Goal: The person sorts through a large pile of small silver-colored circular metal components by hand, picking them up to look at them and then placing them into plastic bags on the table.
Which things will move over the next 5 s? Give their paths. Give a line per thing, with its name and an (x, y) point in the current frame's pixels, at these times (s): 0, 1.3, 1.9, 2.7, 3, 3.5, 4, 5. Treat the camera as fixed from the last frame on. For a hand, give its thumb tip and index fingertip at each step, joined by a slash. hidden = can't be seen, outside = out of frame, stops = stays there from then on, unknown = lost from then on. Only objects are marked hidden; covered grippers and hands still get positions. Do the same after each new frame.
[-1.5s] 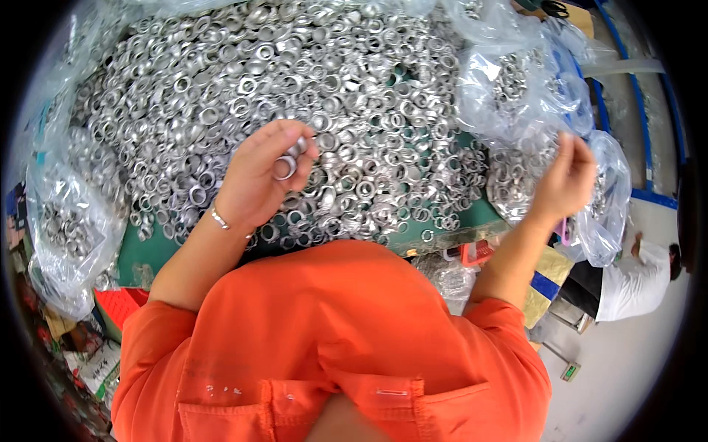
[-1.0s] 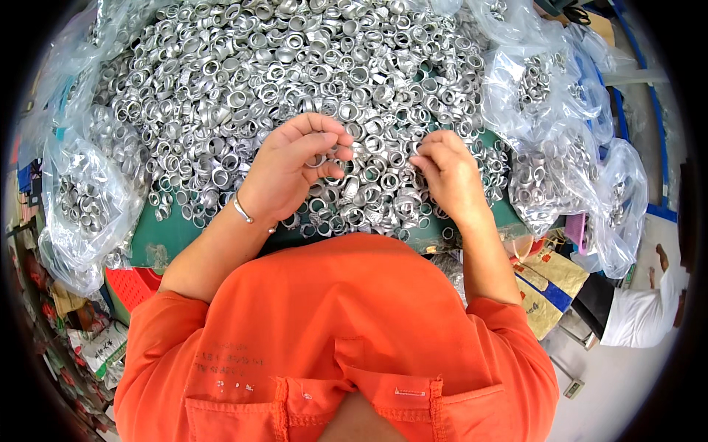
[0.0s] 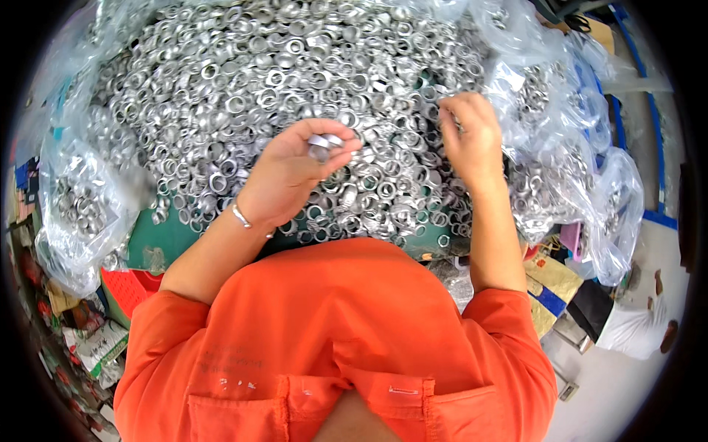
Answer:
silver square-faced ring: hidden hidden (279, 145) (248, 122) (262, 126) (315, 128) (301, 113) (278, 88)
silver square-faced ring: hidden hidden hidden (224, 134) (247, 135) (248, 113) (252, 138) (251, 116)
left hand: (337, 160)/(347, 131) (51, 197)/(45, 197) (256, 142)/(241, 128) (233, 148)/(215, 122) (258, 155)/(242, 127) (245, 111)/(244, 105) (245, 138)/(239, 128) (243, 119)/(241, 112)
right hand: (451, 114)/(452, 102) (373, 115)/(367, 103) (284, 141)/(281, 133) (264, 131)/(260, 124) (275, 140)/(267, 122) (296, 129)/(293, 128) (268, 107)/(267, 109) (285, 83)/(284, 77)

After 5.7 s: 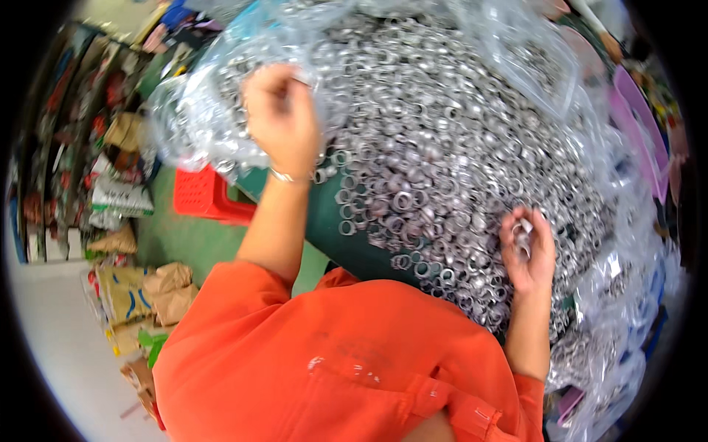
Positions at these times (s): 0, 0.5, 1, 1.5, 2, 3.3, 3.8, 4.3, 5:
silver square-faced ring: (523, 228) (500, 262) (487, 279) (485, 239) (495, 230) hidden hidden hidden hidden
silver ring: hidden hidden (425, 149) (439, 172) hidden hidden hidden hidden hidden
left hand: (296, 83)/(289, 75) (173, 105)/(165, 98) (425, 158)/(427, 138) (431, 169)/(434, 158) (450, 215)/(454, 210) (482, 221)/(485, 217) (491, 243)/(495, 243) (491, 238)/(499, 231) (508, 252)/(517, 241)
right hand: (531, 211)/(519, 214) (502, 241)/(497, 245) (485, 249)/(481, 258) (468, 235)/(469, 231) (489, 239)/(498, 243) (511, 250)/(519, 255) (622, 355)/(626, 355) (531, 279)/(533, 271) (537, 272)/(538, 266)

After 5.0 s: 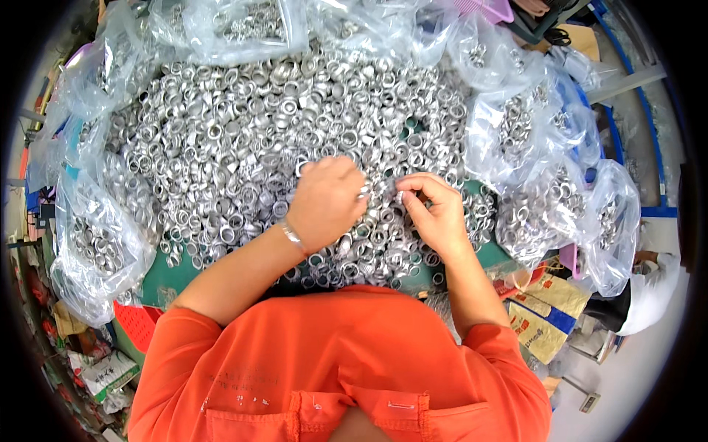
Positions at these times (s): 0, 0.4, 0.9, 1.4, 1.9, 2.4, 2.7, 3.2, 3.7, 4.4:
left hand: (359, 197)/(357, 182) (324, 193)/(319, 162) (324, 195)/(321, 165) (324, 195)/(321, 162) (325, 194)/(322, 163) (324, 194)/(321, 164) (325, 194)/(321, 163) (388, 95)/(388, 89) (394, 88)/(381, 83) (367, 114)/(367, 104)
right hand: (407, 191)/(404, 184) (494, 66)/(494, 56) (400, 90)/(398, 83) (402, 108)/(406, 104) (535, 78)/(546, 82) (399, 103)/(397, 94) (386, 108)/(397, 111) (419, 76)/(416, 76) (438, 134)/(438, 130) (391, 106)/(393, 105)

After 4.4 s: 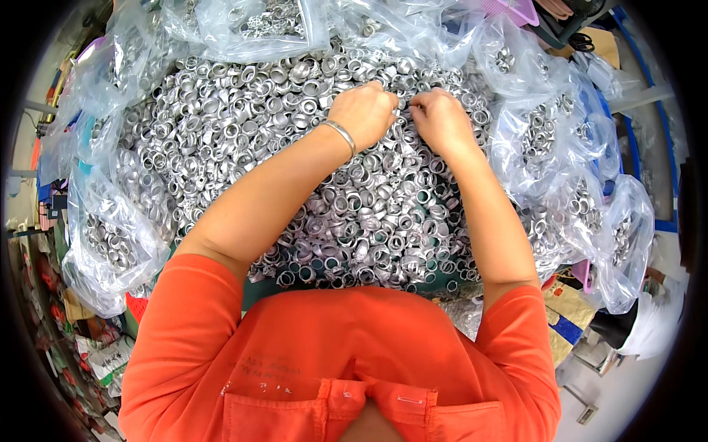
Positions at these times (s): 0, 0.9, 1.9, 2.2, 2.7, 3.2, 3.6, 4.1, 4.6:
silver patterned ring: hidden (394, 80) (271, 148) (252, 144) hidden hidden hidden hidden hidden
silver round-faced ring: hidden (427, 70) (403, 80) (420, 103) (393, 158) (351, 212) (237, 198) (216, 194) (193, 189)
left hand: (390, 117)/(389, 107) (391, 86)/(386, 81) (255, 152)/(264, 134) (234, 152)/(240, 131) (84, 136)/(90, 133) (345, 208)/(361, 200) (234, 155)/(246, 155) (303, 195)/(304, 183) (231, 160)/(222, 160)
right hand: (414, 110)/(416, 108) (427, 68)/(424, 73) (407, 80)/(399, 73) (414, 104)/(400, 89) (397, 164)/(384, 146) (368, 208)/(352, 187) (383, 197)/(379, 188) (385, 217)/(384, 207) (380, 208)/(374, 197)

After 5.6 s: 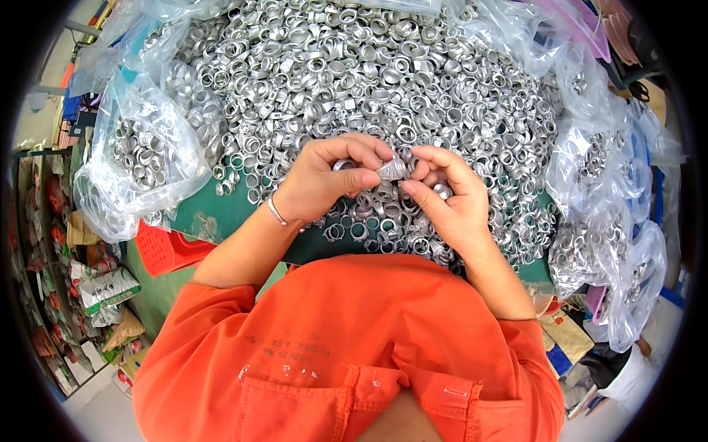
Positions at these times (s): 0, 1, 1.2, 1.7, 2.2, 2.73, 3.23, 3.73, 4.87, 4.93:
wide silver ring: (392, 169) (339, 179) hidden hidden hidden hidden hidden hidden hidden hidden
silver ring: (441, 192) (392, 193) (434, 208) hidden hidden hidden hidden hidden hidden hidden
bunch of thin silver rings: hidden hidden hidden hidden hidden hidden (471, 193) (484, 173) (495, 83) (493, 87)
left hand: (374, 175)/(373, 170) (364, 179)/(361, 167) (402, 192)/(415, 178) (373, 154)/(384, 154) (402, 180)/(406, 157) (418, 181)/(428, 171) (427, 168)/(433, 166) (411, 140)/(418, 117) (387, 119)/(384, 105) (387, 119)/(384, 106)
right hand: (407, 186)/(410, 159) (400, 145)/(365, 157) (455, 172)/(431, 170) (647, 279)/(651, 283) (507, 183)/(509, 174) (488, 172)/(493, 167) (462, 194)/(467, 174) (476, 178)/(479, 165) (490, 83)/(489, 86) (496, 85)/(491, 86)

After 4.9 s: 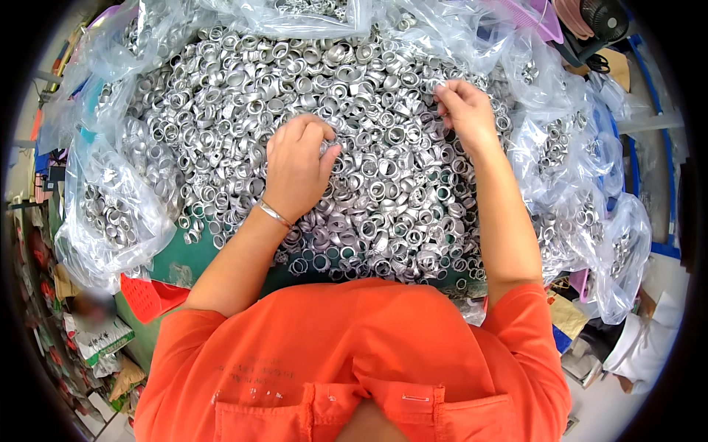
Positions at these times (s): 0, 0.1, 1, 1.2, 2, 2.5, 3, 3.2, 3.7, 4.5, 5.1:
bunch of thin silver rings: (440, 90) (438, 95) (472, 89) hidden hidden hidden hidden hidden hidden hidden hidden
left hand: (331, 150)/(327, 136) (332, 150)/(327, 137) (333, 151)/(327, 138) (333, 150)/(326, 137) (357, 186)/(361, 158) (322, 152)/(311, 133) (323, 149)/(315, 131) (317, 160)/(318, 153) (393, 168)/(406, 153) (427, 129)/(420, 123) (380, 79)/(380, 88)
right hand: (435, 91)/(434, 94) (440, 93)/(436, 94) (479, 65)/(472, 61) (433, 91)/(435, 91) (424, 161)/(420, 154) (535, 129)/(518, 152) (615, 115)/(612, 111) (482, 149)/(483, 147) (439, 159)/(448, 161) (444, 155)/(446, 155) (454, 131)/(452, 125)

